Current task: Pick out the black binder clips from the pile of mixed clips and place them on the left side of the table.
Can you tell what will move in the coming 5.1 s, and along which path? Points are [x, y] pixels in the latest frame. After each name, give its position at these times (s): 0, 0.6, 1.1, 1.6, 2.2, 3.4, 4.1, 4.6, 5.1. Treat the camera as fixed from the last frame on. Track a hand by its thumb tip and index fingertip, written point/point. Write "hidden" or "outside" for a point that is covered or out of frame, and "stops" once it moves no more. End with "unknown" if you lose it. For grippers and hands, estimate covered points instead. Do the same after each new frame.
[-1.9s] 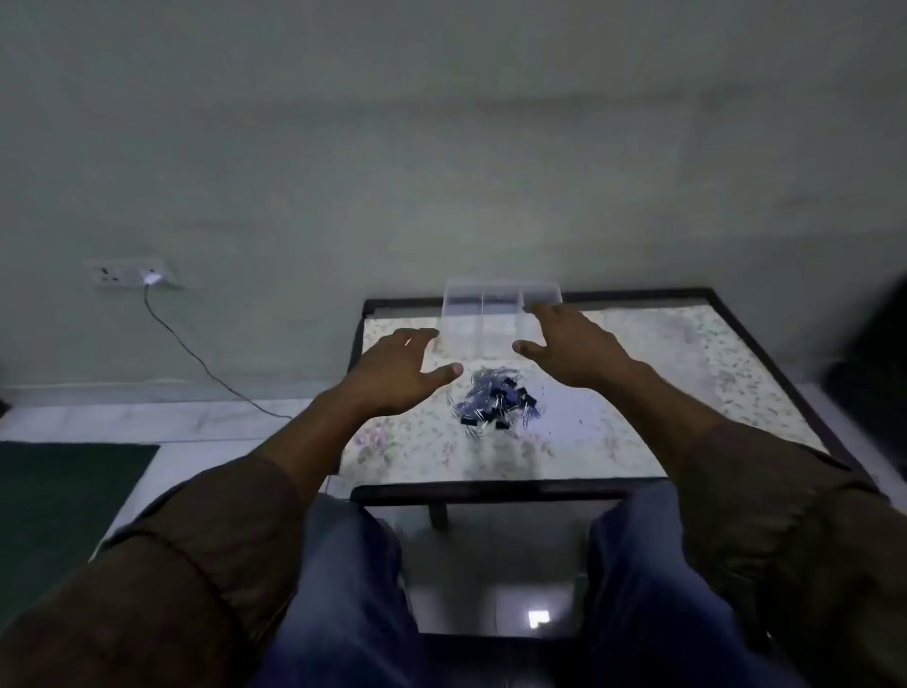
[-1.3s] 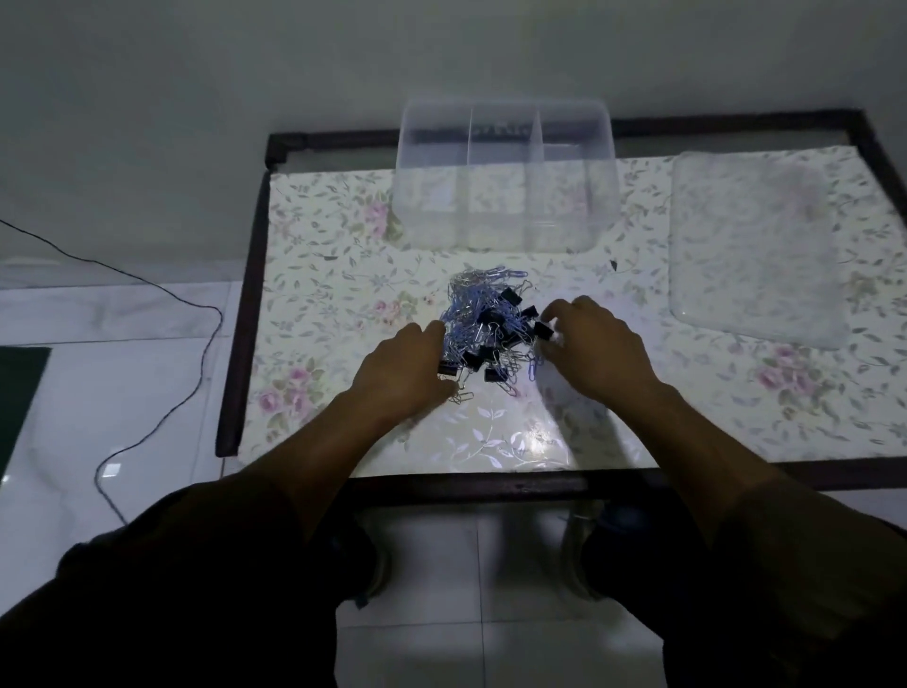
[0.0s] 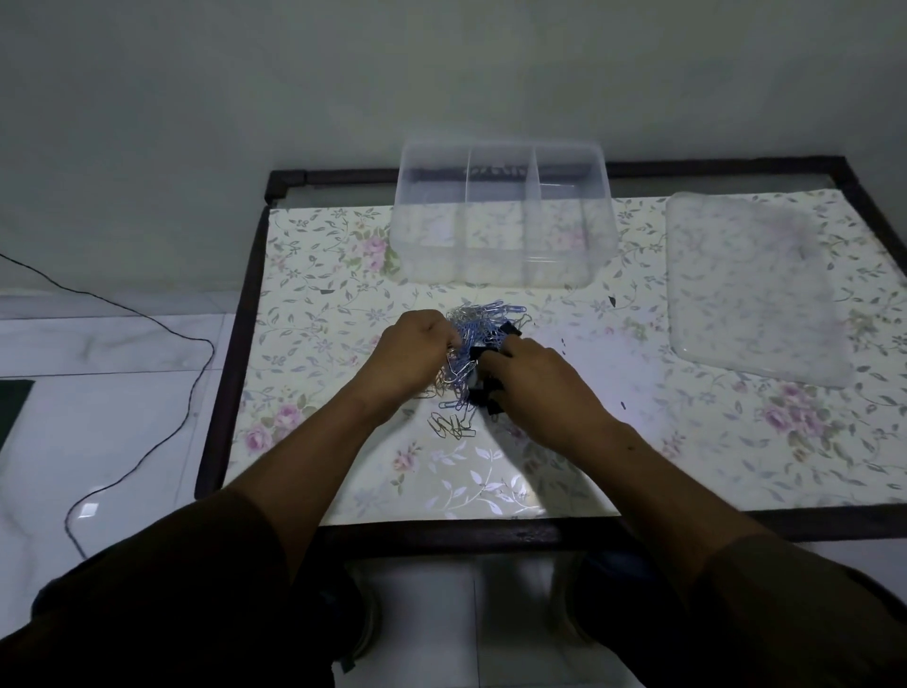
bunch of black binder clips: hidden hidden [505, 329] [364, 383] [319, 414] stops
bunch of black binder clips: hidden hidden hidden hidden hidden hidden [521, 344] [569, 343] [536, 368]
left hand: [444, 327]/[458, 349] [486, 354]/[490, 343] [491, 333]/[476, 346] [355, 388]/[349, 381] [329, 398]/[324, 356] [472, 384]/[483, 373] [472, 397]/[471, 392] [503, 335]/[511, 346] [506, 349]/[503, 340]
right hand: [495, 385]/[486, 369] [521, 349]/[536, 349] [516, 332]/[535, 341] [373, 393]/[374, 393] [390, 392]/[382, 357] [511, 388]/[498, 386] [532, 336]/[527, 346] [556, 319]/[551, 335] [531, 383]/[531, 360]

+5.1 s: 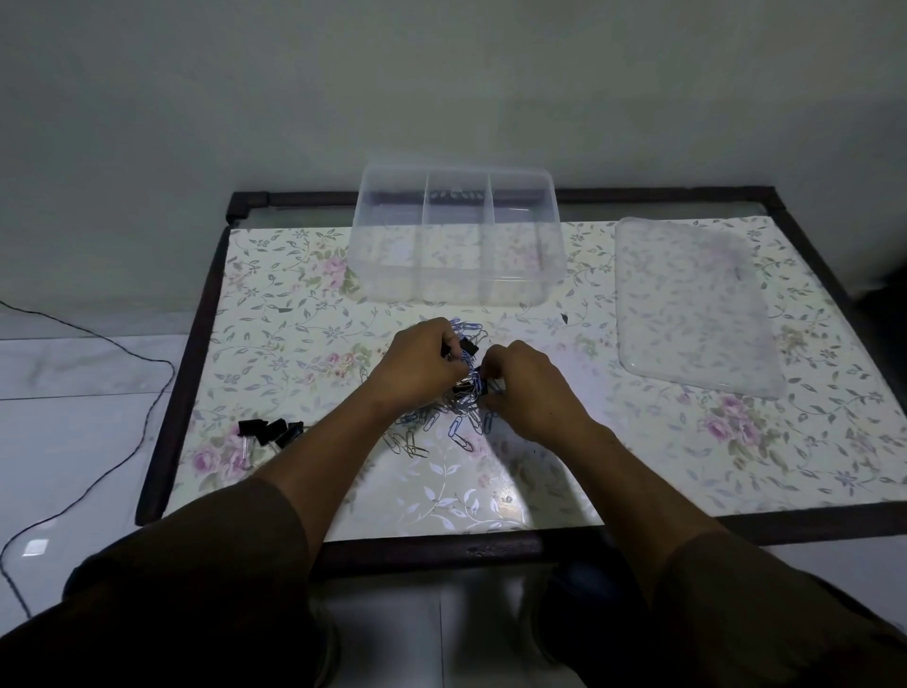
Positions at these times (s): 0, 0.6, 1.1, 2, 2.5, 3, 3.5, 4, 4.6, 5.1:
bunch of black binder clips: [489, 383] [527, 370] [539, 377] [543, 366] [605, 407] stops
few black binder clips: hidden hidden hidden hidden hidden hidden hidden hidden [470, 383] [466, 362]
left hand: [459, 365]/[457, 356] [490, 364]/[489, 346] [478, 372]/[477, 367] [493, 363]/[490, 373] [586, 396]/[589, 383] [449, 365]/[454, 358] [431, 353]/[445, 342] [437, 380]/[441, 371] [439, 350]/[440, 348] [447, 367]/[451, 353]
right hand: [485, 398]/[485, 375] [522, 370]/[509, 359] [520, 385]/[527, 378] [544, 368]/[532, 375] [622, 386]/[614, 393] [520, 362]/[515, 347] [472, 390]/[469, 383] [461, 388]/[456, 372] [465, 384]/[478, 365] [471, 379]/[471, 368]

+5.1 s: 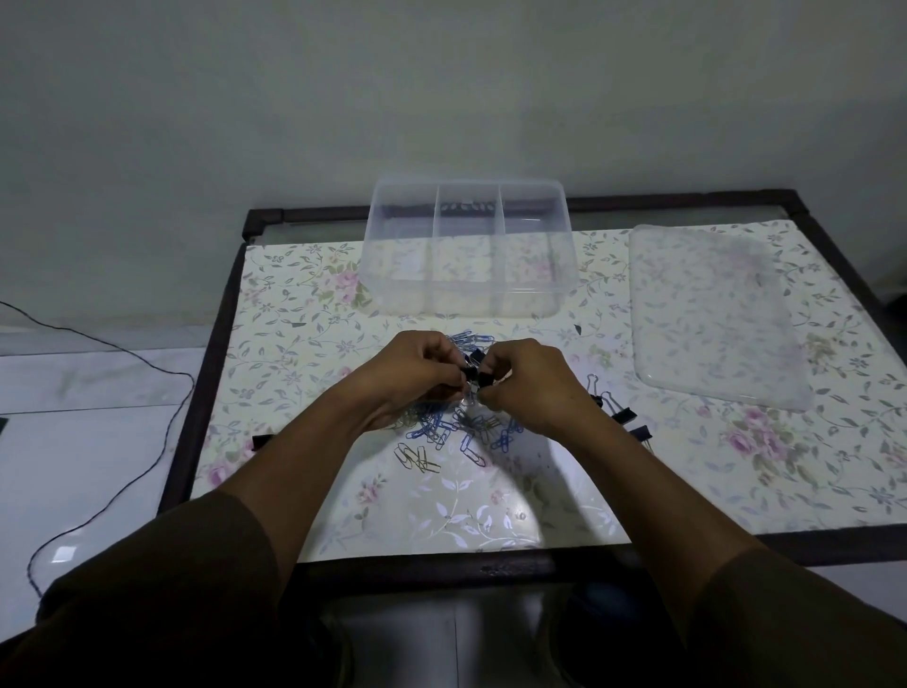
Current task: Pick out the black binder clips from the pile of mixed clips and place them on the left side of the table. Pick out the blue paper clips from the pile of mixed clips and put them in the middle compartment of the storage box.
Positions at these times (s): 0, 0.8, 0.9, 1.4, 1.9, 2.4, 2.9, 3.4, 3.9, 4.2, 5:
few black binder clips: [478, 376] [483, 358] [484, 360] [491, 339] [501, 354] [506, 361] [613, 372] [624, 411] [608, 395] [599, 387] [599, 387]
bunch of blue paper clips: [453, 409] [453, 409] [453, 409] [453, 409] [453, 409] [453, 409] [453, 409] [453, 409] [453, 409] [453, 409] [435, 385]
left hand: [458, 381]/[463, 368] [451, 373]/[452, 347] [451, 373]/[453, 339] [454, 383]/[453, 375] [467, 405]/[446, 384] [468, 386]/[452, 385] [585, 397]/[577, 412] [624, 436]/[630, 397] [499, 388]/[494, 361] [433, 435]/[406, 374] [444, 418]/[442, 380]
right hand: [482, 393]/[482, 382] [493, 365]/[479, 344] [494, 372]/[480, 355] [481, 349]/[495, 347] [490, 365]/[506, 360] [498, 371]/[512, 370] [612, 386]/[610, 381] [651, 403]/[641, 384] [554, 406]/[554, 371] [514, 431]/[524, 398] [454, 409]/[449, 383]

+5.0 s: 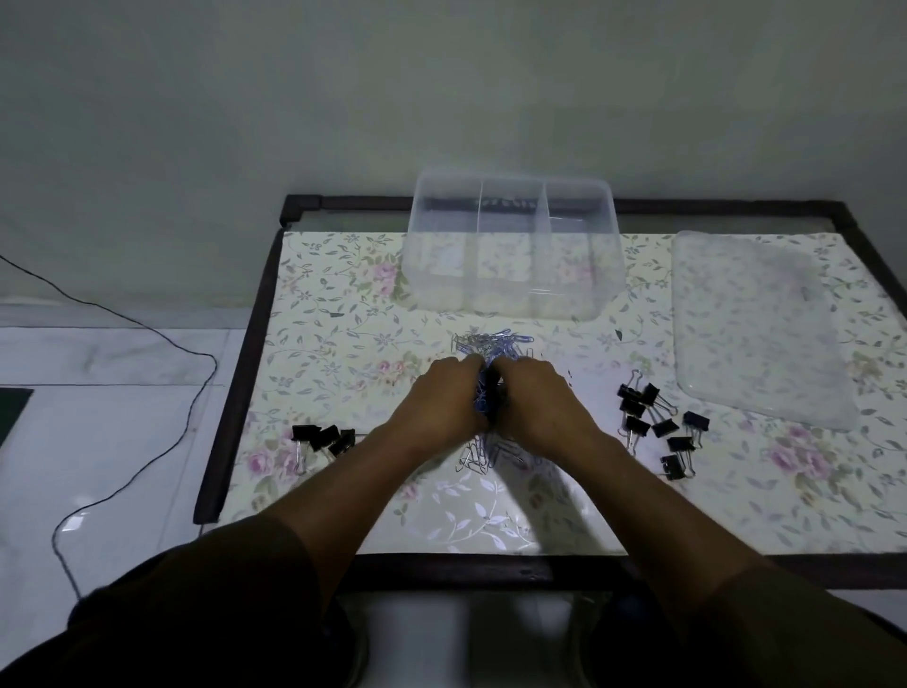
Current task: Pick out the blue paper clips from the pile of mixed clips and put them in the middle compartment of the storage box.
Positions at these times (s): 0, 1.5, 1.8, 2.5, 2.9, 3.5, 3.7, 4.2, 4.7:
bunch of blue paper clips: [486, 386] [508, 259] stops
bunch of blue paper clips: hidden [497, 352] [497, 352] [497, 339] [527, 227] hidden hidden hidden hidden
left hand: [485, 417]/[482, 378] [487, 353]/[471, 311] [476, 400]/[439, 344] [485, 351]/[497, 334] [520, 248]/[526, 230] [498, 314]/[495, 294] [497, 370]/[465, 339] [489, 438]/[478, 360] [488, 393]/[488, 380]
right hand: [494, 408]/[488, 382] [538, 365]/[551, 334] [497, 373]/[527, 323] [512, 350]/[496, 345] [539, 245]/[527, 240] [554, 312]/[543, 311] [535, 343]/[532, 330] [531, 400]/[540, 361] [511, 405]/[502, 388]

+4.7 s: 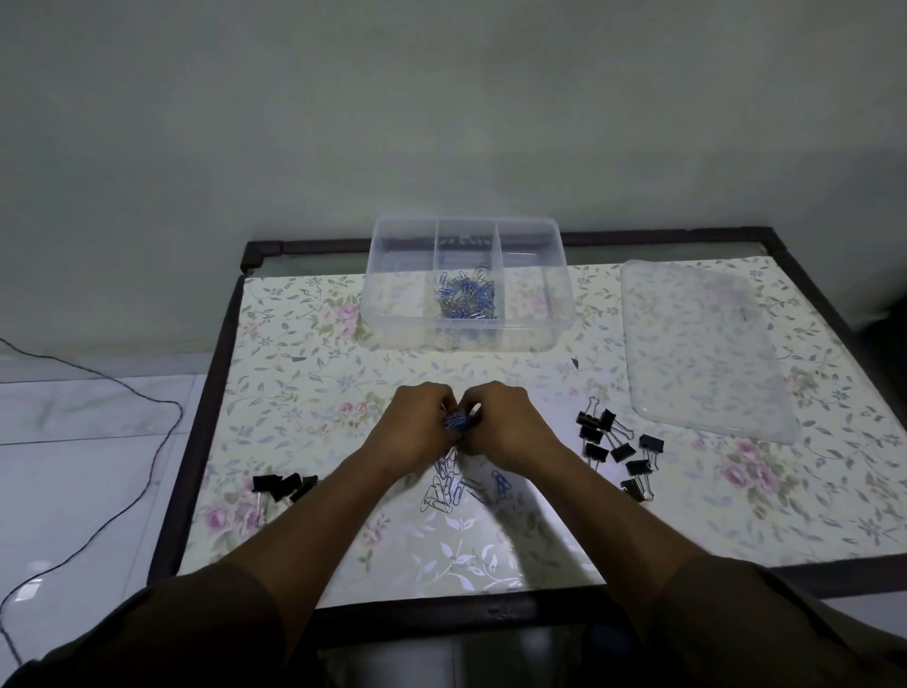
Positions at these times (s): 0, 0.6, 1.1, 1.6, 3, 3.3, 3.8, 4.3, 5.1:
bunch of blue paper clips: [458, 421] [474, 280] hidden hidden hidden hidden hidden hidden hidden
bunch of blue paper clips: [449, 488] [449, 488] [449, 488] [449, 488] [449, 488] [463, 456] [469, 454] [466, 446] [474, 316]
left hand: [450, 430]/[451, 417] [475, 309]/[474, 291] [443, 282]/[457, 268] [416, 454]/[411, 425] [436, 455]/[426, 432] [466, 486]/[452, 419] [467, 491]/[462, 427] [445, 448]/[452, 456] [462, 319]/[478, 300]
right hand: [474, 441]/[464, 424] [486, 303]/[481, 289] [501, 300]/[491, 289] [493, 432]/[488, 431] [514, 467]/[507, 453] [493, 452]/[484, 434] [475, 476]/[461, 418] [473, 450]/[466, 451] [485, 316]/[469, 311]

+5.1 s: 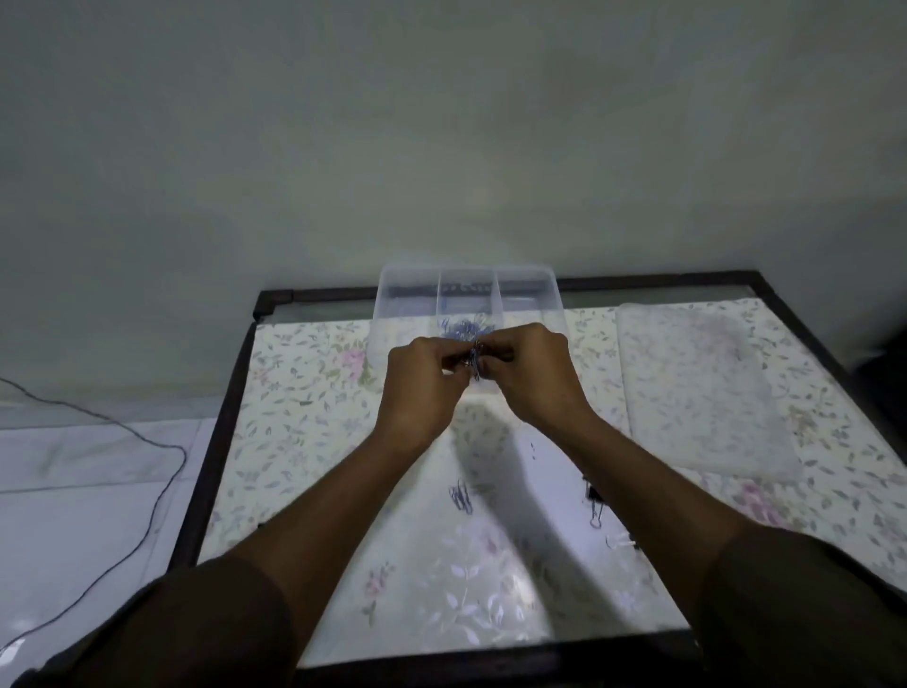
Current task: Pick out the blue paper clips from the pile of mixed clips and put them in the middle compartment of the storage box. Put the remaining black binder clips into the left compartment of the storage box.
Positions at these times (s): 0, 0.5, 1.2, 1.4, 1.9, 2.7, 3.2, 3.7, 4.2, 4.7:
few blue paper clips: [461, 496] [461, 496] [461, 496] [450, 490] [463, 479] [501, 477] [492, 447] [478, 326] hidden hidden
left hand: [465, 360]/[480, 342] [453, 369]/[454, 339] [432, 503]/[430, 462] [432, 500]/[428, 464] [435, 486]/[448, 451] [460, 501]/[479, 502] [464, 449]/[470, 457] [458, 341]/[458, 328] [382, 478]/[365, 434] [293, 569]/[280, 510]
right hand: [487, 357]/[471, 352] [504, 354]/[493, 346] [478, 486]/[472, 482] [470, 488]/[475, 488] [485, 469]/[483, 477] [510, 469]/[508, 477] [498, 426]/[498, 430] [495, 335]/[493, 334] [439, 485]/[440, 466] [309, 558]/[317, 495]

